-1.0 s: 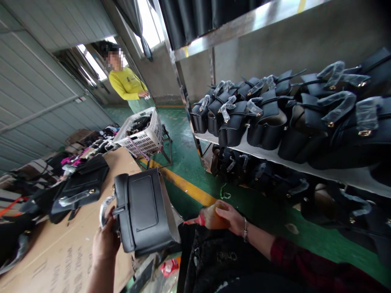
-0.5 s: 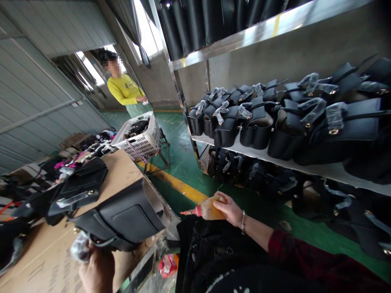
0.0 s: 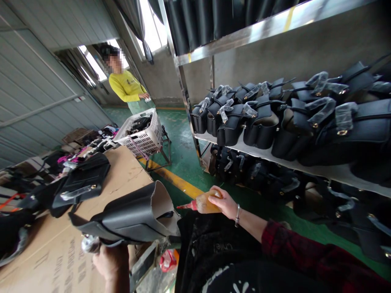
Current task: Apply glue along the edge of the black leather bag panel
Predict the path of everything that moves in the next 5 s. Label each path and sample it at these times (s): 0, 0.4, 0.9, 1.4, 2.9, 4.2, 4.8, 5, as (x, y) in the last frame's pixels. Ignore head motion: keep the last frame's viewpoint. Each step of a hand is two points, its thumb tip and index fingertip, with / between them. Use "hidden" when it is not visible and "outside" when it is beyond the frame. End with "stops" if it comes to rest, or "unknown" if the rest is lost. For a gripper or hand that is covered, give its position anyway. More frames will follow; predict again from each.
black leather handbag: (131, 216) (135, 212) (135, 211) (136, 211) (138, 211) stops
amber glue bottle with red nozzle: (204, 203) (201, 196) (194, 193) (198, 198) (200, 202) (203, 212) (203, 205) (202, 206)
left hand: (124, 237)/(115, 242) (127, 230)/(119, 233) (126, 230)/(120, 231) (126, 229)/(120, 232) (128, 226)/(122, 228) stops
right hand: (207, 198)/(211, 196) (202, 192)/(206, 191) (195, 189)/(199, 188) (199, 193)/(203, 193) (202, 198)/(204, 197) (203, 208)/(206, 205) (204, 202)/(207, 201) (204, 202)/(206, 200)

